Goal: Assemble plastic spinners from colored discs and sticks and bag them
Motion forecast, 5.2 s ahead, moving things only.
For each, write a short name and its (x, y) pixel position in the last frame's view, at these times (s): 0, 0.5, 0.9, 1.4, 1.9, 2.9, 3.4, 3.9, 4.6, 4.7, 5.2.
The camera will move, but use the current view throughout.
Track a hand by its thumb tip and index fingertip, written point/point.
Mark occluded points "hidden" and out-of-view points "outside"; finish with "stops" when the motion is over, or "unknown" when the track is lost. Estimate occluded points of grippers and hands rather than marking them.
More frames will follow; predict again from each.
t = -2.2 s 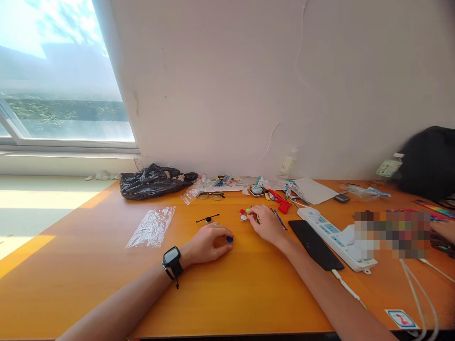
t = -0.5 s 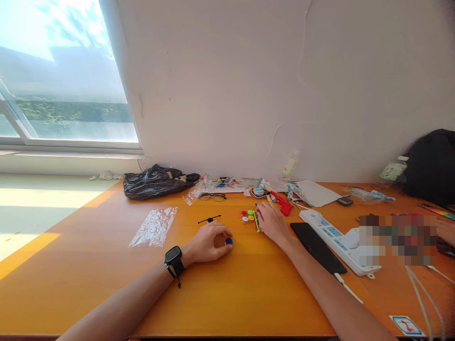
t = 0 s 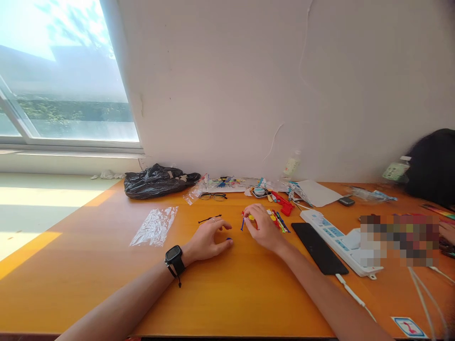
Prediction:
blue plastic stick: (243, 223) (231, 230) (231, 229) (229, 237) (230, 237) (227, 240) (227, 238) (229, 243) stops
left hand: (231, 242)/(231, 230) (231, 232)/(230, 233) (227, 228)/(224, 236) (228, 236)/(218, 243) (229, 236)/(223, 241) (231, 245)/(230, 240) (228, 243)/(225, 239) (222, 224)/(226, 222) (230, 247)/(232, 244) stops
right hand: (248, 217)/(246, 220) (236, 227)/(237, 231) (234, 229)/(232, 228) (232, 237)/(232, 236) (231, 239)/(231, 238) (232, 237)/(232, 239) (233, 230)/(233, 235) (238, 218)/(248, 245) (244, 213)/(243, 235) stops

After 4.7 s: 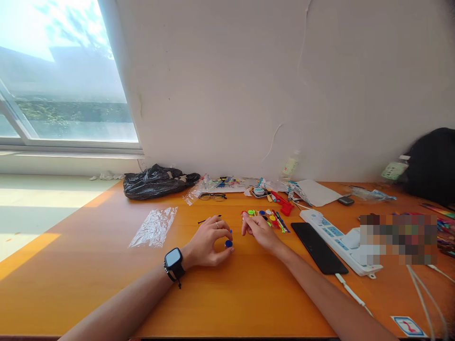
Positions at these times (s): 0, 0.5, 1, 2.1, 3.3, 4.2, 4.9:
blue plastic disc: (228, 243) (228, 244) (226, 242) (210, 223) hidden (208, 223) (208, 223)
blue plastic stick: (230, 241) (228, 243) (226, 241) (210, 221) hidden (209, 221) (209, 221)
green plastic disc: (251, 212) (251, 212) (251, 212) (251, 213) (230, 242) stops
left hand: (232, 250)/(231, 246) (233, 249)/(231, 247) (227, 244)/(227, 244) (210, 224)/(212, 226) (223, 235)/(228, 234) (232, 247)/(231, 247) (232, 247)/(230, 248)
right hand: (243, 213)/(243, 235) (242, 214)/(242, 236) (243, 213)/(243, 235) (255, 213)/(250, 210) (234, 239)/(234, 241) (258, 220)/(259, 222) (258, 220)/(260, 223)

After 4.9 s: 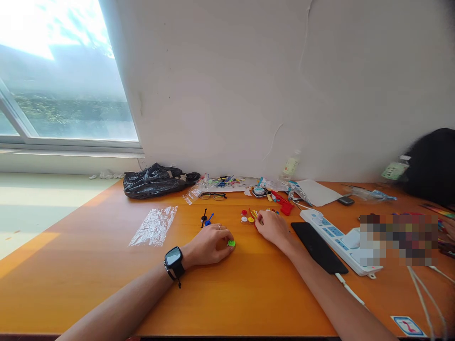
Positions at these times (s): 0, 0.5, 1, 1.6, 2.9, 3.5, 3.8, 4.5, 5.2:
green plastic stick: (256, 217) (254, 209) (232, 226) (232, 236) (230, 242) (229, 242) (228, 242) (232, 243) (233, 246)
left hand: (232, 246)/(230, 247) (232, 248)/(231, 246) (228, 230)/(231, 223) (227, 237)/(231, 237) (231, 243)/(226, 247) (232, 242)/(226, 247) (230, 243)/(227, 247) (228, 245)/(232, 245) (226, 227)/(229, 232)
right hand: (259, 219)/(260, 222) (257, 209)/(257, 212) (238, 225)/(237, 228) (236, 236)/(235, 235) (235, 243)/(233, 240) (235, 244)/(233, 240) (233, 243)/(234, 240) (237, 243)/(234, 242) (236, 228)/(246, 249)

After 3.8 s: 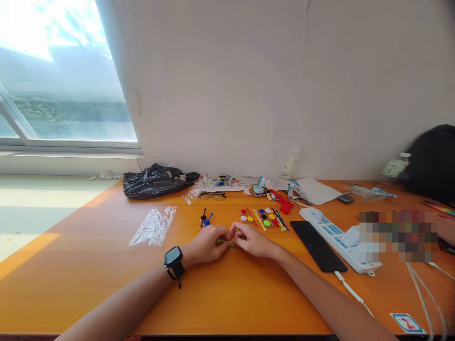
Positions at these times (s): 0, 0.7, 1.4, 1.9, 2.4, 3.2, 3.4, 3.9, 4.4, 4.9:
green plastic disc: (232, 243) (232, 243) (230, 243) (230, 241) (230, 242) (230, 242) (230, 242) (217, 228) (212, 220) (209, 221)
green plastic stick: (227, 241) (231, 242) (232, 245) (232, 238) (234, 243) (231, 242) (232, 241) (219, 227) (213, 218) (210, 220)
left hand: (229, 242)/(226, 246) (227, 244)/(231, 244) (225, 226)/(228, 231) (234, 244)/(234, 237) (235, 248)/(235, 240) (233, 247)/(234, 244) (233, 245)/(231, 244) (222, 228)/(218, 227) (212, 222)/(216, 221) (216, 224)/(220, 217)
right hand: (232, 242)/(233, 239) (236, 242)/(233, 241) (235, 227)/(245, 248) (237, 219)/(240, 238) (239, 216)/(241, 236) (243, 211)/(244, 229) (245, 214)/(245, 217) (254, 217)/(251, 212) (250, 221)/(250, 221) (250, 220)/(250, 221)

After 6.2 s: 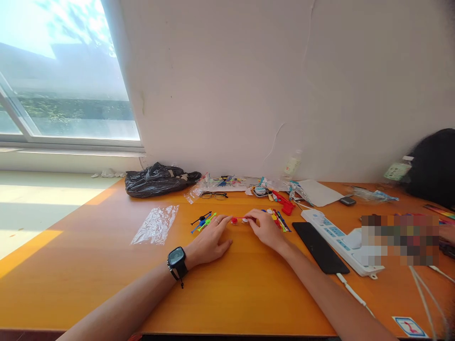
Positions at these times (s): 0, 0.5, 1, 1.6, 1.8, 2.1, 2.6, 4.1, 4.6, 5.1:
red plastic disc: (235, 221) (230, 242) stops
red plastic stick: (241, 223) (237, 233) (233, 231) (233, 237) (233, 239) (233, 240) (233, 240) (231, 242) (236, 248) (235, 250)
left hand: (229, 240)/(236, 220) (233, 248)/(236, 228) (233, 233)/(237, 233) (230, 238)/(233, 238) (230, 239)/(232, 241) (231, 239)/(229, 244) (233, 239)/(231, 244) (228, 223)/(227, 233) (235, 238)/(234, 240) (235, 246)/(233, 248)
right hand: (250, 218)/(243, 220) (247, 231)/(241, 234) (237, 233)/(235, 232) (233, 240)/(234, 238) (234, 241)/(234, 241) (234, 241)/(234, 241) (235, 240)/(234, 242) (237, 225)/(238, 233) (243, 216)/(247, 235) (242, 216)/(244, 236)

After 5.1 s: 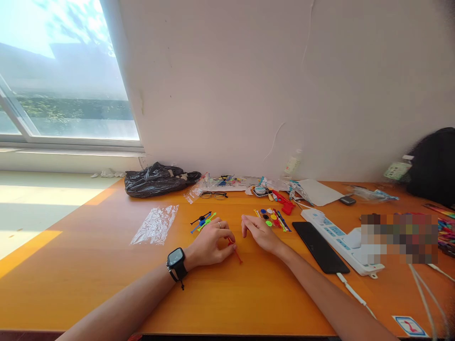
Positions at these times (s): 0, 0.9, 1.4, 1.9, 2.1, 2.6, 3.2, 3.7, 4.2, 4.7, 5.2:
red plastic disc: (231, 241) (218, 229) (215, 217) (210, 219) stops
red plastic stick: (235, 250) (220, 226) (216, 215) (214, 216) (214, 216) (214, 216) (215, 217) (215, 213) (210, 217) stops
white plastic stick: (262, 220) (262, 220) (262, 220) (261, 218) (261, 217) (257, 221) (251, 209) (248, 214) (251, 212) (251, 211) (248, 223)
left hand: (235, 246)/(233, 248) (220, 230)/(220, 235) (211, 222)/(215, 226) (230, 239)/(234, 240) (232, 243)/(235, 245) (228, 238)/(231, 237) (210, 223)/(212, 211) (214, 223)/(217, 212) (234, 245)/(239, 239) (234, 245)/(238, 240) (233, 245)/(235, 223)
right hand: (242, 216)/(244, 236) (254, 213)/(251, 213) (262, 214)/(262, 217) (264, 216)/(263, 220) (264, 213)/(263, 217) (262, 216)/(261, 220) (255, 212)/(250, 210) (256, 217)/(245, 214) (258, 215)/(249, 214) (257, 214)/(249, 214) (244, 225)/(240, 224)

